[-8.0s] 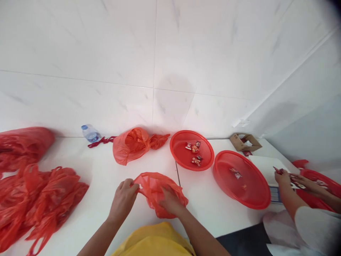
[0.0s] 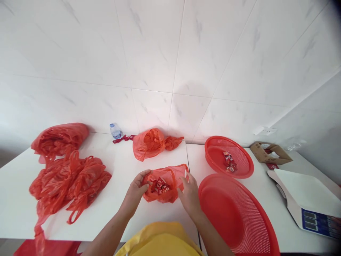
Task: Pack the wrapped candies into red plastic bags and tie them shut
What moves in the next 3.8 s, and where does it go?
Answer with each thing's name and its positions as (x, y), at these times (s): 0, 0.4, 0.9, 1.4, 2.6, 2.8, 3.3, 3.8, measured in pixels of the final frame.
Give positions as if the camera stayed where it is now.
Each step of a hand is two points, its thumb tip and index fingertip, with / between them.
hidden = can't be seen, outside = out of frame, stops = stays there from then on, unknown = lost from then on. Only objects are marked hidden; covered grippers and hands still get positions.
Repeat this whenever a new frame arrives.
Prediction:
red plastic bag: (164, 184) (164, 184) (164, 177) (170, 181) (164, 186) (165, 186) (165, 184) (167, 184)
left hand: (150, 185)/(151, 171) (156, 182)/(157, 169) (138, 169)/(139, 157) (139, 171)/(143, 169) (163, 178)/(166, 175) (161, 175)/(163, 174) (160, 179)/(162, 177) (158, 180)/(158, 181)
right hand: (180, 188)/(178, 178) (175, 180)/(180, 165) (194, 171)/(194, 172) (191, 168)/(191, 166) (165, 176)/(166, 175) (166, 174)/(163, 175) (171, 177)/(169, 167) (174, 171)/(175, 168)

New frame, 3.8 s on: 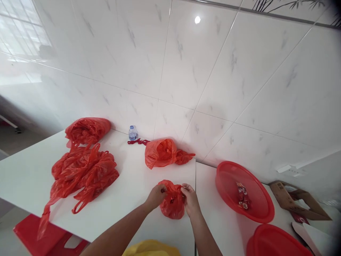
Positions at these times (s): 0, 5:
left hand: (164, 193)/(164, 194) (162, 193)/(167, 179)
right hand: (182, 188)/(183, 186) (174, 224)/(177, 209)

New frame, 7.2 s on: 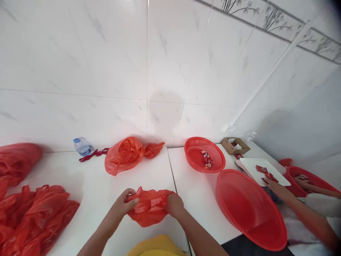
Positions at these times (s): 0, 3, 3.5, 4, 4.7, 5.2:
red plastic bag: (151, 206) hidden hidden (145, 190) (148, 194) (150, 193)
round red plastic basket: (205, 155) (205, 155) (191, 190) (213, 207) (214, 211) (214, 211)
right hand: (165, 206)/(162, 201) (228, 193)/(225, 194) (210, 201)/(211, 199) (235, 213)/(239, 208) (215, 207)/(214, 201) unknown

